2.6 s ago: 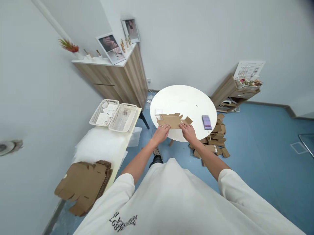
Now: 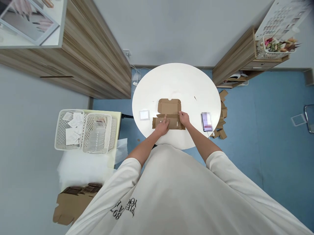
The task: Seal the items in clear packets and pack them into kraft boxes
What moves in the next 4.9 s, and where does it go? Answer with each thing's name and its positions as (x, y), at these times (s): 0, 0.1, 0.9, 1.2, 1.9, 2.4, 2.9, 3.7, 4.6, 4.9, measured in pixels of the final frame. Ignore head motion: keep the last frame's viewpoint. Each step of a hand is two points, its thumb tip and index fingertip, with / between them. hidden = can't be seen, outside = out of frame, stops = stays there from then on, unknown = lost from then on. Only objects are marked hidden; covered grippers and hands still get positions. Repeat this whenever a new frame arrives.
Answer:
left hand: (168, 129)/(170, 121) (168, 129)/(170, 121) (167, 130)/(169, 124) (160, 129)/(163, 121) (158, 127)/(156, 119) (159, 126)/(158, 120) (159, 128)/(161, 122) (162, 128)/(164, 124) (160, 130)/(162, 128) (161, 129)/(164, 121)

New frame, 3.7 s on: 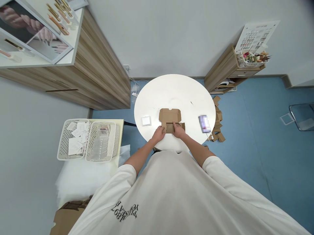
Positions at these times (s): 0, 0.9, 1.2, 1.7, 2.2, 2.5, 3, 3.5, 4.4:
right hand: (173, 133)/(175, 121) (172, 133)/(175, 121) (173, 133)/(174, 121) (181, 133)/(183, 125) (181, 132)/(184, 123) (180, 132)/(181, 124) (180, 131)/(181, 120) (175, 131)/(175, 128) (176, 134)/(174, 124)

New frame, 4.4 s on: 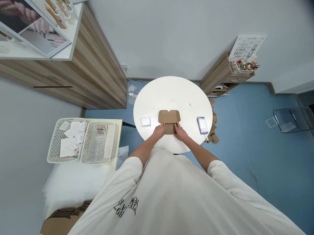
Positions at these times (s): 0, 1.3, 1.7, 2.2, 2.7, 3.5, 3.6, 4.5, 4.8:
small white sealed packet: (146, 121) (147, 121) (165, 125) (172, 128) (171, 128) (172, 128) (172, 128) (172, 128) hidden
left hand: (163, 134)/(166, 124) (147, 124)/(144, 123) (164, 128)/(161, 126) (168, 130)/(168, 128) (169, 137)/(172, 132) (165, 120)/(163, 117) (165, 120)/(163, 118) (161, 115)/(163, 119) (163, 128)/(163, 125)
right hand: (175, 135)/(174, 125) (176, 134)/(173, 123) (176, 134)/(174, 122) (176, 134)/(174, 122) (176, 134)/(174, 123) (179, 121)/(179, 118) (179, 120)/(178, 119) (185, 116)/(177, 119) (176, 128)/(176, 125)

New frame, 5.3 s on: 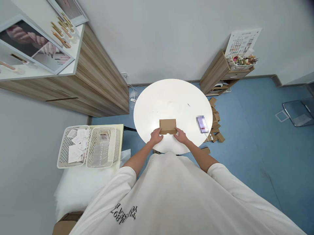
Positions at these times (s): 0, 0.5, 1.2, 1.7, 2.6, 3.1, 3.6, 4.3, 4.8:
kraft cardboard mailer box: (168, 126) (168, 123) (167, 123) (167, 123) (167, 123) (166, 129) (166, 131) (177, 128) (213, 127)
left hand: (162, 136)/(162, 128) (162, 127)/(160, 120) (160, 125)/(160, 120) (158, 124)/(161, 119) (159, 128)/(156, 118) (160, 138)/(156, 127) (161, 138)/(158, 130) (170, 137)/(170, 126) (207, 135)/(205, 126)
right hand: (175, 135)/(175, 127) (177, 127)/(176, 121) (177, 125)/(175, 120) (177, 125)/(175, 120) (176, 125)/(179, 120) (172, 134)/(176, 128) unknown

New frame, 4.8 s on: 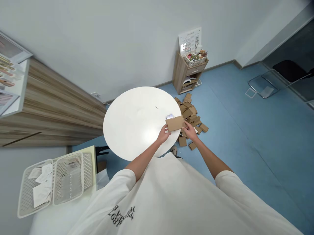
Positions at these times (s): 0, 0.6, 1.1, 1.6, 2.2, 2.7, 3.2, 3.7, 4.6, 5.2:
kraft cardboard mailer box: (175, 123) (196, 104) hidden hidden hidden hidden hidden hidden hidden hidden
left hand: (171, 133)/(168, 124) (194, 116)/(190, 108) (187, 120)/(185, 115) (183, 124)/(181, 119) (163, 136)/(161, 130) (139, 152)/(139, 147) (130, 162)/(129, 156) (131, 180)/(129, 175) (76, 196)/(75, 189) (68, 179)/(67, 171)
right hand: (183, 127)/(184, 121) (202, 112)/(206, 105) (199, 118)/(199, 115) (195, 120)/(193, 118) (177, 129)/(175, 127) (153, 147)/(152, 143) (144, 152)/(142, 149) (141, 166)/(139, 163) (86, 183)/(85, 181) (69, 172)/(69, 171)

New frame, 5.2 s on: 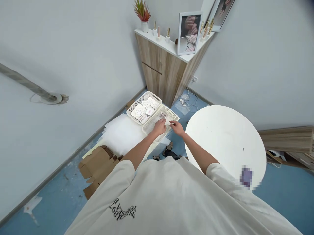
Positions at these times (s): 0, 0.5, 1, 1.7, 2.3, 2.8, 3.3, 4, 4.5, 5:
clear case of press-on nails: (163, 116) (167, 116) (163, 115) (162, 116) (166, 117) (183, 130) (202, 146) (214, 161) (215, 162) (218, 161)
left hand: (165, 126)/(167, 120) (165, 121)/(169, 115) (161, 125)/(165, 118) (158, 126)/(163, 119) (159, 125)/(164, 119) (176, 132)/(181, 127) (196, 148)/(200, 142) (212, 165)/(213, 160) (209, 165)/(212, 160) (217, 161)/(217, 157)
right hand: (171, 124)/(169, 122) (168, 118)/(166, 118) (164, 118)/(164, 115) (164, 116)/(164, 113) (170, 118)/(170, 115) (185, 134)/(187, 133) (207, 151)/(208, 149) (219, 167)/(217, 163) (221, 172)/(220, 166) (225, 167)/(223, 164)

